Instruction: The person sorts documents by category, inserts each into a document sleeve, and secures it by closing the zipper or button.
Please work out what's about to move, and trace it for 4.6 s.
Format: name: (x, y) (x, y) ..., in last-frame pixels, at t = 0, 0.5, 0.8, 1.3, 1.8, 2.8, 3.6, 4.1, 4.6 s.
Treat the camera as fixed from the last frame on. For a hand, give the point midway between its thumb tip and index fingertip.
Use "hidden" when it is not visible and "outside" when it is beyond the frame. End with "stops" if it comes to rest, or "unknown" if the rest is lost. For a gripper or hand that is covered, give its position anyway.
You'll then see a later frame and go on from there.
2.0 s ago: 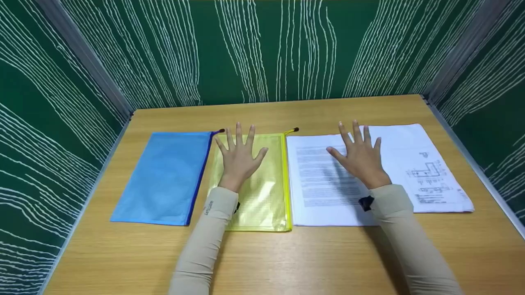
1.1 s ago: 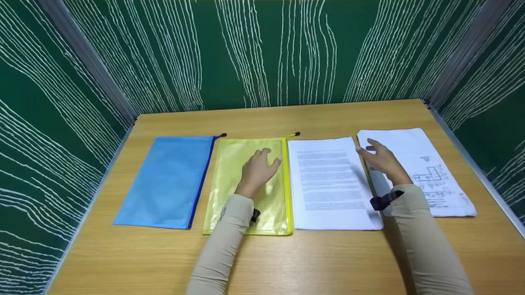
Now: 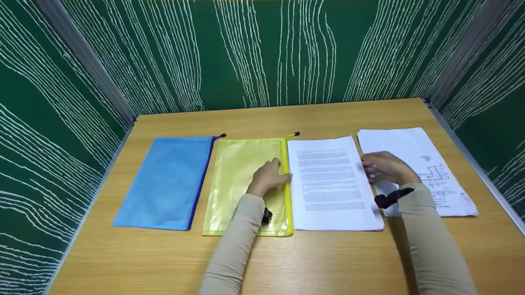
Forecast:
stack of printed text pages: (330, 182) (328, 182) (327, 182) (328, 182) (330, 181) (329, 178) (330, 173) (331, 171) (335, 167)
left hand: (296, 168) (298, 170) (297, 172) (296, 169) (297, 169) (291, 168) (286, 165) stops

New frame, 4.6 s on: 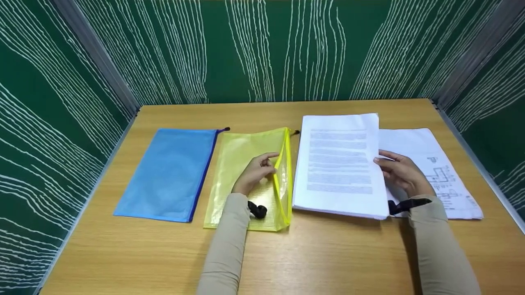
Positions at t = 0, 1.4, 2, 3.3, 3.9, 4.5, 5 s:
stack of printed text pages: (340, 165) (344, 151) (331, 163) (329, 169) stops
right hand: (385, 154) (389, 145) (376, 151) (373, 157) (373, 161) (372, 161) (371, 157)

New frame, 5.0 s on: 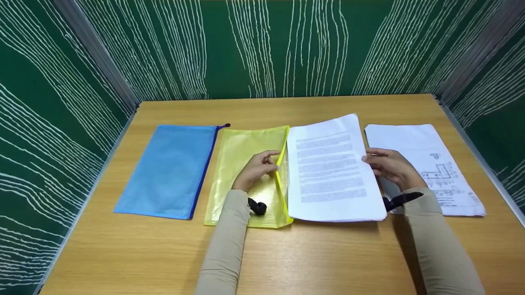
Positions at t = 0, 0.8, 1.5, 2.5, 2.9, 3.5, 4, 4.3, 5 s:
stack of printed text pages: (331, 169) (326, 167) (317, 170) (307, 172) (302, 172) (296, 172) (290, 173) (285, 174) (279, 174)
left hand: (290, 158) (298, 159) (299, 159) stops
right hand: (373, 153) (367, 150) (362, 153) (351, 156) (346, 157) (339, 158) (335, 159) (330, 159) (324, 159)

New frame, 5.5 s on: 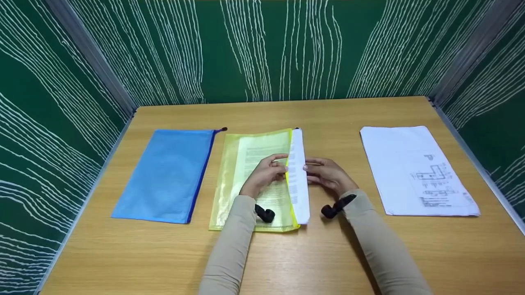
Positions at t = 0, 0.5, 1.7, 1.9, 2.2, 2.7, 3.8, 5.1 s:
stack of printed text pages: (270, 178) (265, 179) (258, 181) stops
left hand: (299, 160) (300, 161) (301, 161) (301, 161) (302, 162) (302, 163) (301, 147) (300, 149)
right hand: (313, 163) (309, 165) (301, 167) (303, 167) (309, 167) (318, 163) (319, 136) (311, 133)

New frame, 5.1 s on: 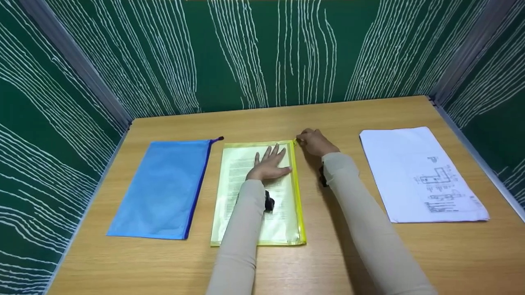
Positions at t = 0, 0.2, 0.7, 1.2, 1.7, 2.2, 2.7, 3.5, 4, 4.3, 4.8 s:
right hand: (309, 139) (312, 140) (321, 140) (322, 143) (322, 149) (318, 151) (318, 154) (320, 158) (320, 161) (320, 163) (320, 166)

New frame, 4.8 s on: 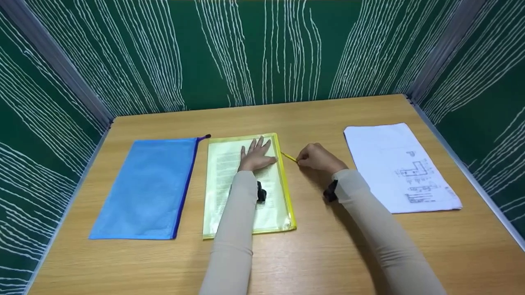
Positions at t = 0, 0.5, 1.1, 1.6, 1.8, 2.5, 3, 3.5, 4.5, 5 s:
right hand: (307, 161) (309, 164) (311, 171) (315, 177) (315, 179) (320, 187) (321, 191) (325, 198) (331, 209) (339, 217)

